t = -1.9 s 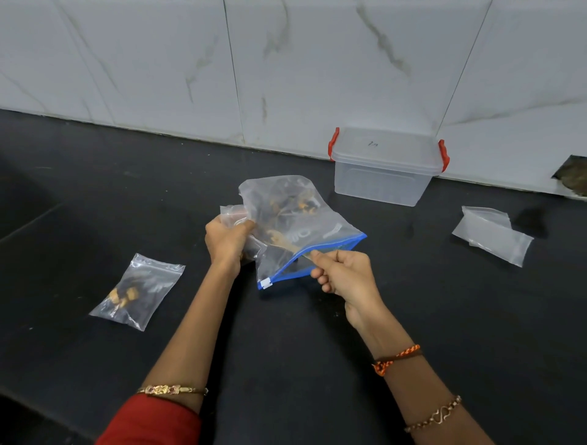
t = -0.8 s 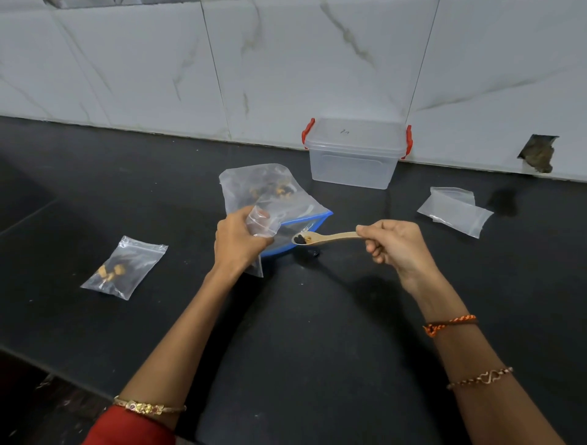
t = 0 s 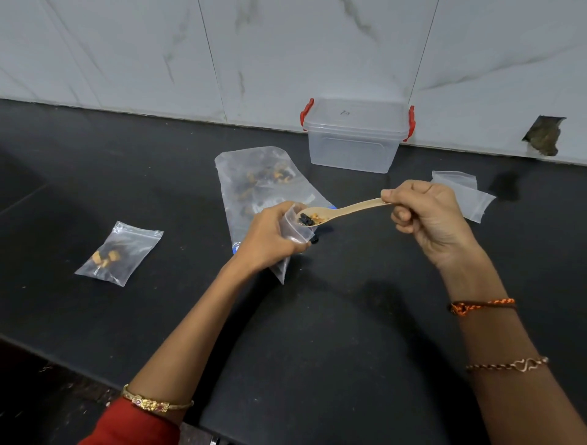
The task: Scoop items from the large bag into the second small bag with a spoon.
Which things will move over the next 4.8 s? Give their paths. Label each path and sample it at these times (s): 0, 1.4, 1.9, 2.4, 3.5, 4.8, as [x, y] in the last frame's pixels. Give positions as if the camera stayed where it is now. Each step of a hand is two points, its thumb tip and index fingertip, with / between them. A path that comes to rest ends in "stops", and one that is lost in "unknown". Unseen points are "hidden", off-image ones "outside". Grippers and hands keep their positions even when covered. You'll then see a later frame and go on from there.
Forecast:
wooden spoon: [349, 209] [343, 196] [330, 217] [300, 211] [258, 209] [269, 233]
small clear zip bag: [292, 239] [283, 237] [257, 224] [251, 219] [220, 200] [233, 223]
left hand: [309, 241]/[310, 209] [309, 235]/[310, 206] [268, 219]/[265, 202] [267, 218]/[266, 199] [239, 188]/[234, 184] [251, 209]/[241, 205]
right hand: [378, 192]/[392, 208] [383, 171]/[367, 182] [361, 205]/[351, 209] [299, 217]/[305, 222] [256, 218]/[257, 226] [273, 231]/[277, 246]

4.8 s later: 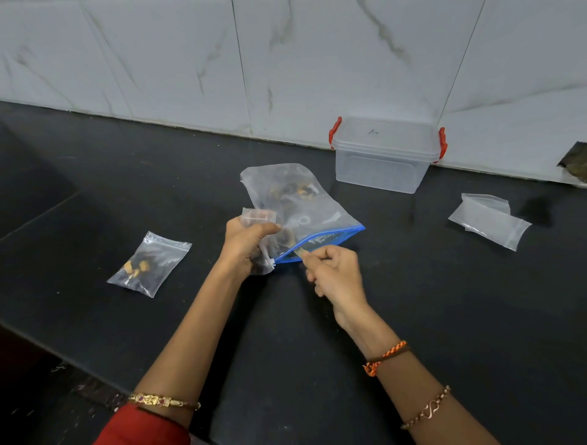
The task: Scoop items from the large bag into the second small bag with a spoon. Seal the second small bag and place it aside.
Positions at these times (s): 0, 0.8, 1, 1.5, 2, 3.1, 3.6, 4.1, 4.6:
wooden spoon: [299, 251] [356, 255] [361, 257] [383, 239] [372, 239] [418, 246] [409, 258] [404, 253] [404, 253]
small clear zip bag: [261, 239] [280, 242] [297, 248] [296, 245] [326, 265] [347, 256] [355, 255] [374, 268] [381, 262]
left hand: [281, 226]/[270, 221] [294, 239]/[291, 220] [311, 254]/[308, 231] [305, 247]/[305, 224] [346, 269]/[351, 245] [377, 254]/[373, 230] [385, 254]/[373, 220] [378, 214]/[379, 221] [361, 232]/[369, 245]
right hand: [303, 250]/[307, 266] [370, 255]/[370, 260] [374, 256]/[376, 261] [406, 235]/[408, 240] [385, 225]/[383, 237] [441, 247]/[433, 257] [435, 248]/[438, 251] [370, 287]/[372, 269] [397, 268]/[401, 257]

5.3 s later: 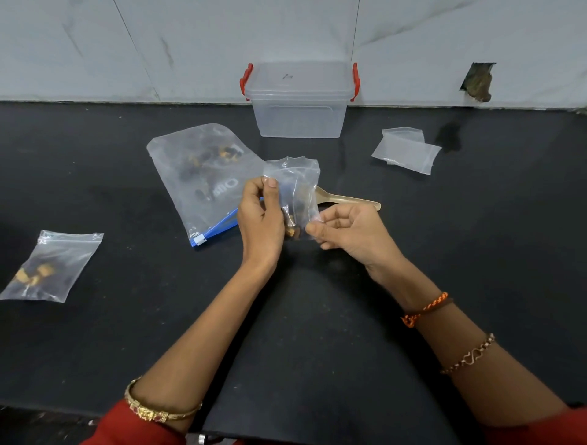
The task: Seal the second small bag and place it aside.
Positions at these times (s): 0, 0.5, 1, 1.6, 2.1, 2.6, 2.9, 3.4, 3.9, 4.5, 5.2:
small clear zip bag: [295, 197] [295, 200] [324, 233] [327, 240] [326, 242] [328, 240] [324, 238] [318, 238] [317, 233] [312, 236] [187, 246]
left hand: [269, 175]/[279, 188] [265, 178]/[276, 194] [313, 199]/[318, 203] [317, 206]/[318, 211] [318, 208]/[325, 208] [318, 207]/[324, 210] [316, 204]/[321, 204] [316, 206]/[320, 206] [312, 203]/[315, 202] [294, 206]/[300, 215] [162, 201]/[158, 234]
right hand: [304, 227]/[309, 226] [316, 207]/[310, 211] [326, 204]/[324, 201] [328, 206]/[321, 209] [328, 206]/[321, 212] [332, 205]/[324, 209] [331, 203]/[328, 207] [332, 206]/[323, 207] [339, 203]/[328, 197] [338, 203]/[328, 206] [192, 224]/[193, 228]

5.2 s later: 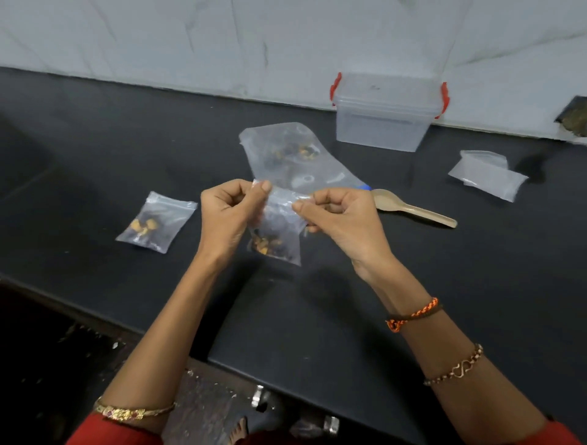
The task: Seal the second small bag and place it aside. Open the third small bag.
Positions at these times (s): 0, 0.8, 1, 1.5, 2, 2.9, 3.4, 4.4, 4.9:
small clear zip bag: [278, 225] [139, 210] [150, 214] [135, 211] stops
small clear zip bag: [488, 178] [488, 178] [488, 178] [488, 178] [488, 178] [478, 186] [492, 166] [379, 213] [359, 225]
left hand: [270, 181]/[265, 208] [150, 176]/[150, 183] [162, 182]/[164, 188] [164, 155]/[170, 159] [355, 166]/[360, 163] [467, 175]/[449, 157] [493, 181]/[505, 159] [409, 245]/[396, 171] [388, 250]/[408, 209]
right hand: [293, 204]/[295, 208] [153, 205]/[149, 214] [165, 211]/[175, 217] [186, 179]/[185, 194] [412, 158]/[406, 174] [516, 171]/[525, 165] [517, 163]/[524, 158] [389, 205]/[402, 198] [382, 210]/[374, 210]

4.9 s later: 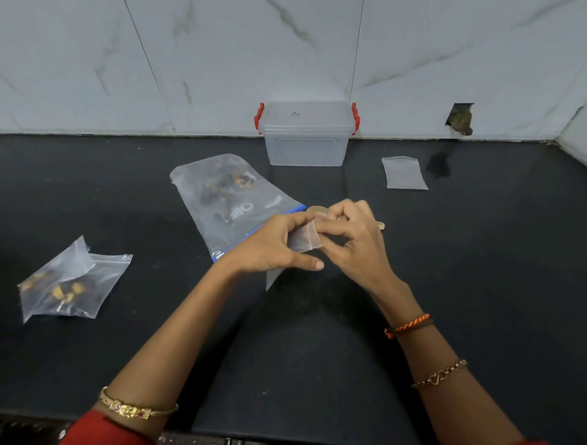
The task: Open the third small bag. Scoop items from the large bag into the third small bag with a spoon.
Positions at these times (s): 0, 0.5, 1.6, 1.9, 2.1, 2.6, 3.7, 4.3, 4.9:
wooden spoon: [338, 217] [338, 217] [344, 219] [348, 218] [347, 219] [341, 204] [256, 188] [250, 185] [231, 198]
large clear bag with blue zipper: [231, 201] [231, 201] [231, 201] [231, 201] [231, 201] [222, 188] [227, 186] [239, 199] [231, 198]
small clear zip bag: [298, 244] [298, 251] [228, 231] [225, 258] [224, 263] [225, 240] [246, 244] [186, 195] [183, 188]
left hand: [324, 265]/[335, 223] [313, 284]/[328, 228] [247, 236]/[236, 219] [238, 270]/[226, 237] [236, 276]/[227, 248] [247, 245]/[240, 211] [271, 241]/[262, 206] [199, 180]/[198, 180] [200, 171]/[207, 171]
right hand: [313, 228]/[307, 229] [313, 243]/[308, 255] [369, 217]/[367, 202] [376, 225]/[371, 216] [370, 229]/[371, 219] [356, 221]/[359, 213] [268, 198]/[266, 205] [270, 200]/[268, 204] [233, 207]/[234, 210]

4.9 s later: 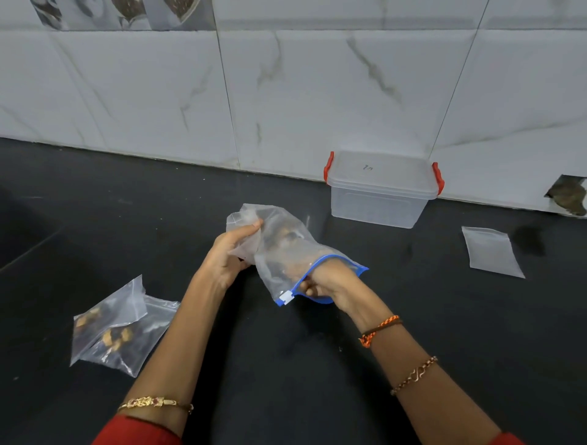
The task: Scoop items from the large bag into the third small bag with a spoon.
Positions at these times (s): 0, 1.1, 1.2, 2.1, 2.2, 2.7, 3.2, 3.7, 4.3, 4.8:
wooden spoon: [289, 252] [327, 313] [329, 316] [329, 315] [314, 312] [350, 313] [375, 325] [376, 326] [336, 335] [345, 334]
large clear bag with blue zipper: [288, 251] [273, 271] [273, 269] [273, 270] [273, 271] [271, 270] [273, 276] stops
small clear zip bag: [242, 236] [288, 312] [293, 316] [261, 301] [260, 300] [258, 297] [275, 315] [302, 326] [320, 343] [291, 326]
left hand: [264, 224]/[269, 221] [297, 322]/[288, 274] [293, 325]/[290, 276] [280, 302]/[264, 266] [282, 299]/[265, 264] [277, 302]/[263, 262] [299, 324]/[282, 278] [328, 342]/[314, 291] [352, 365]/[342, 314] [323, 332]/[313, 301]
right hand: [292, 267]/[294, 275] [348, 319]/[335, 331] [350, 323]/[337, 335] [350, 324]/[335, 333] [330, 321]/[317, 327] [375, 321]/[357, 331] [402, 328]/[388, 343] [412, 323]/[397, 344] [338, 320]/[335, 336] [368, 343]/[355, 324]

